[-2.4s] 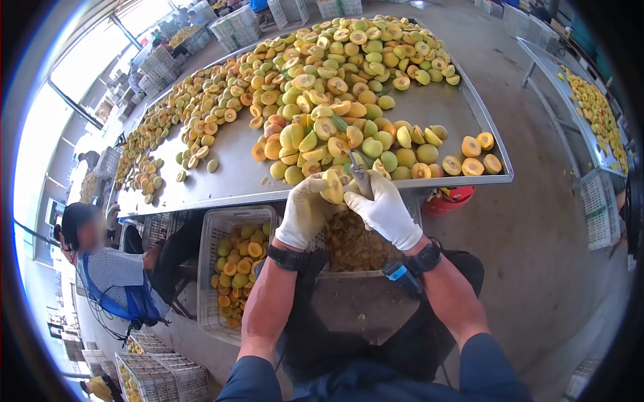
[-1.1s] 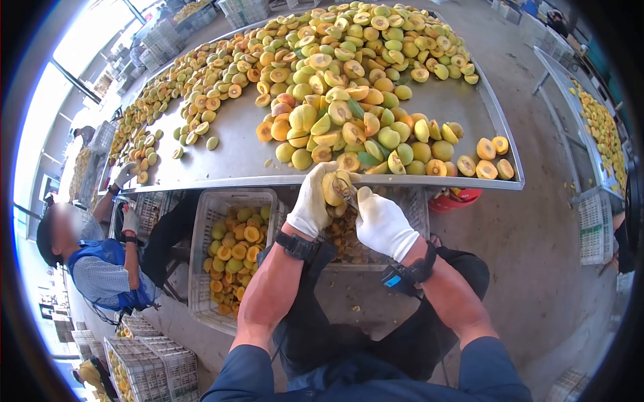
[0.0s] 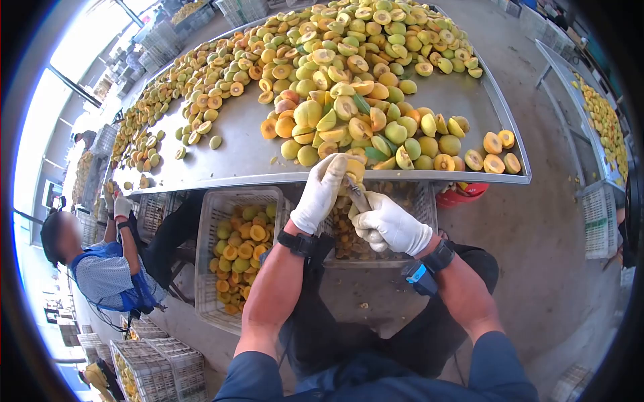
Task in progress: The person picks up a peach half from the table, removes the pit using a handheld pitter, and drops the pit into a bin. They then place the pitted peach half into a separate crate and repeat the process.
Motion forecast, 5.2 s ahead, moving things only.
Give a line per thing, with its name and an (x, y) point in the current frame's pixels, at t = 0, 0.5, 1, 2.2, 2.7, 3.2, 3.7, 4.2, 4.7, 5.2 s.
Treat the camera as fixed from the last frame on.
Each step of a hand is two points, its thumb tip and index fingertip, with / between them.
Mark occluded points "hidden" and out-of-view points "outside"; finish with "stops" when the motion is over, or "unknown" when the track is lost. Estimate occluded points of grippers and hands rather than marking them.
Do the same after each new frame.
metal handheld pitter: (357, 195) (365, 192) (369, 202) (388, 227) (404, 224) (406, 225) (413, 214) (389, 175) (389, 167) (374, 183)
yellow-green peach half: (404, 158) (404, 158) (404, 158) (404, 158) (404, 158) (413, 163) (397, 136) (355, 170) (363, 172) (358, 171)
left hand: (342, 157)/(356, 159) (356, 172)/(356, 152) (344, 164)/(369, 162) (415, 158)/(391, 151) (400, 162)/(392, 159) (417, 167)/(410, 150) (390, 128)/(393, 126) (343, 161)/(353, 157) (344, 155)/(369, 153) (340, 152)/(374, 149)
right hand: (356, 225)/(354, 219) (368, 219)/(370, 214) (382, 221)/(373, 222) (405, 239)/(399, 232) (417, 236)/(413, 229) (424, 239)/(419, 230) (427, 228)/(423, 222) (390, 196)/(395, 183) (377, 186)/(377, 174) (379, 196)/(383, 185)

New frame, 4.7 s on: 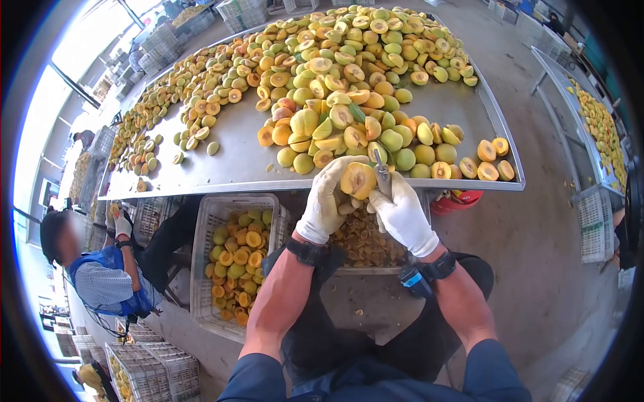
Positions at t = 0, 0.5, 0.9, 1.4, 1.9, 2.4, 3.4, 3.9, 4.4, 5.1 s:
metal handheld pitter: (382, 176) (368, 191) (363, 195) (367, 195) (356, 207) (356, 204) (356, 210) (354, 221) (378, 192) (393, 176)
yellow-green peach half: (357, 180) (352, 179) (351, 182) (357, 178) (352, 187) (347, 186) (351, 188) (341, 189) (349, 198) (293, 199)
left hand: (339, 164)/(363, 162) (335, 161)/(368, 158) (335, 166)/(366, 164) (346, 161)/(369, 169) (343, 167)/(357, 172) (326, 161)/(356, 165) (343, 174)/(358, 183) (333, 165)/(362, 178) (342, 176)/(359, 188) (288, 176)/(302, 192)
right hand: (371, 194)/(371, 182) (373, 204)/(377, 194) (367, 210)/(370, 200) (364, 210)/(370, 200) (353, 225)/(353, 218) (359, 229)/(353, 225) (358, 234)/(360, 229) (368, 245)/(364, 244) (364, 216)/(365, 210) (387, 200)/(389, 198)

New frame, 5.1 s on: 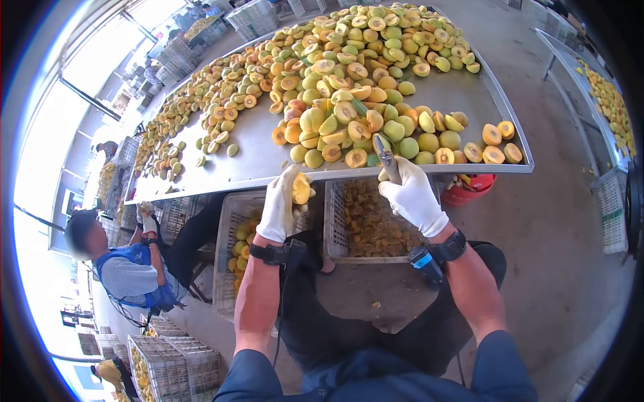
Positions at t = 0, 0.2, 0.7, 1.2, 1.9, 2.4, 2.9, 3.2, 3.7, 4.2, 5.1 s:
metal handheld pitter: (387, 161) (387, 156) (383, 166) (384, 172) (350, 184) (354, 177) (354, 177) (353, 188) (352, 197) (353, 199) (341, 187)
yellow-green peach half: (300, 188) (268, 196) hidden hidden hidden hidden hidden hidden hidden hidden hidden
large orange peach half: (311, 121) (311, 121) (311, 121) (301, 122) (312, 174) (338, 169) (339, 170) (340, 176) (346, 174) (350, 177) (342, 169)
left hand: (293, 167)/(307, 181) (280, 192)/(266, 196) (304, 123)/(294, 120) (300, 114)/(299, 117) (310, 165)/(322, 154) (324, 151)/(342, 144) (320, 157)/(342, 150) (327, 164)/(342, 161) (340, 156)/(345, 162) (343, 159)/(345, 165) (330, 150)/(348, 152)
right hand: (383, 184)/(385, 182) (382, 178)/(385, 179) (388, 180)/(393, 176) (389, 184)/(394, 175) (352, 199)/(359, 188) (359, 194)/(365, 186) (356, 192)/(361, 183) (359, 203)/(363, 194) (353, 210)/(357, 202) (354, 210)/(357, 198) (342, 212)/(341, 207)

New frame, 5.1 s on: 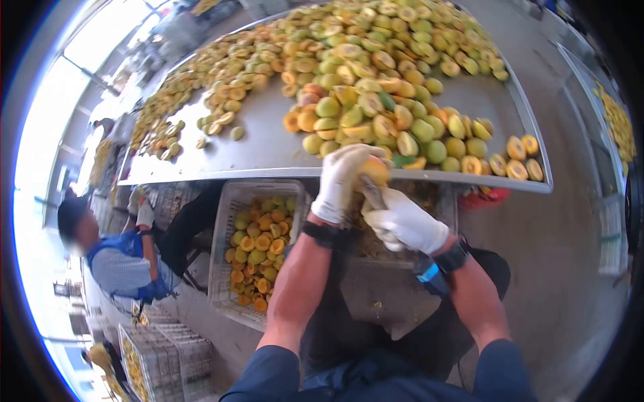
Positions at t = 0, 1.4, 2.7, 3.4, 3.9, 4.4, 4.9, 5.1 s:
metal handheld pitter: (371, 193) (374, 207) (381, 212) (406, 202) (397, 205) (396, 205) (416, 212) (414, 213)
large orange peach half: (373, 172) (366, 176) (381, 190) (349, 182) (240, 258) hidden hidden hidden
left hand: (363, 150)/(380, 152) (384, 169)/(382, 166) (388, 167)/(389, 178) (339, 156)/(353, 159) (299, 201)/(283, 189) (384, 217)/(378, 194) (390, 205)/(380, 189) (354, 154)/(342, 148)
right hand: (370, 222)/(369, 215) (371, 230)/(372, 220) (382, 238)/(380, 228) (407, 220)/(401, 189) (406, 224)/(394, 192) (406, 228)/(389, 194) (428, 223)/(418, 197) (428, 226)/(416, 200)

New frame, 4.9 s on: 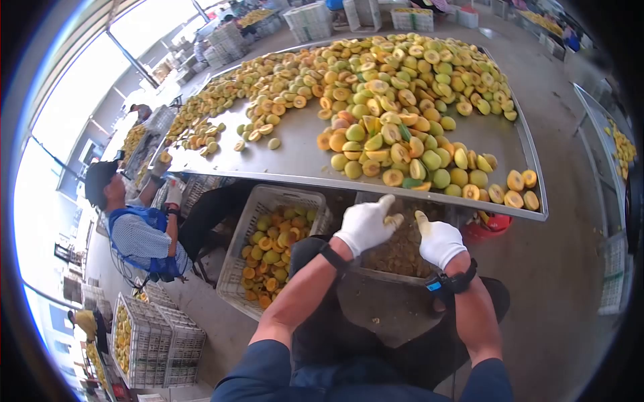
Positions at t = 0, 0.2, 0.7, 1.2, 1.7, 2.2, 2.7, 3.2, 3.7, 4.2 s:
metal handheld pitter: (419, 225) (417, 226) (415, 227) (417, 208) (405, 185) (400, 184) (397, 189) (394, 201) (390, 196) (388, 208)
golden peach half: (377, 155) (377, 155) (380, 157) (384, 171) (379, 171) (390, 177) (388, 180) (390, 195) (386, 188) (386, 195)
left hand: (396, 214)/(390, 201) (373, 171)/(363, 166) (376, 146)/(379, 153) (377, 170)/(386, 174) (367, 158)/(385, 159) (375, 160)/(399, 161) (377, 165)/(398, 164) (388, 178)/(396, 178) (381, 174)/(389, 172) (391, 181)/(393, 188)
right hand: (427, 235)/(421, 214) (427, 238)/(420, 216) (423, 239)/(416, 218) (419, 224)/(417, 197) (403, 196)/(408, 184) (400, 197)/(409, 189) (399, 198)/(405, 193) (396, 214)/(399, 208) (389, 206)/(395, 200) (387, 224)/(391, 210)

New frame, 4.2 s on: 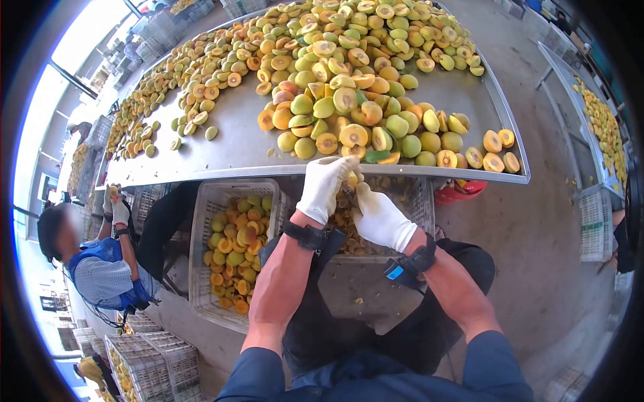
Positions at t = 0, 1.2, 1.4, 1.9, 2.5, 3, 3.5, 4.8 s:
metal handheld pitter: (354, 192) (366, 191) (374, 192) (389, 207) (372, 207) (389, 187) (395, 156) (367, 188)
golden peach half: (351, 179) (365, 169) (374, 174) (351, 173) hidden hidden hidden hidden
yellow peach half: (353, 136) (353, 136) (353, 136) (353, 136) (353, 136) (357, 128) (367, 169) (351, 151)
left hand: (355, 161)/(358, 168) (351, 155)/(363, 150) (359, 153)/(374, 160) (348, 168)/(352, 158) (327, 153)/(312, 145) (352, 133)/(339, 124) (354, 169)/(364, 150) (333, 138)/(351, 137)
right hand: (356, 211)/(358, 193) (364, 214)/(367, 210) (373, 215)/(377, 214) (403, 225)/(391, 193) (393, 218)/(384, 204) (406, 199)/(401, 181) (387, 173)/(396, 166) (374, 199)/(383, 189)

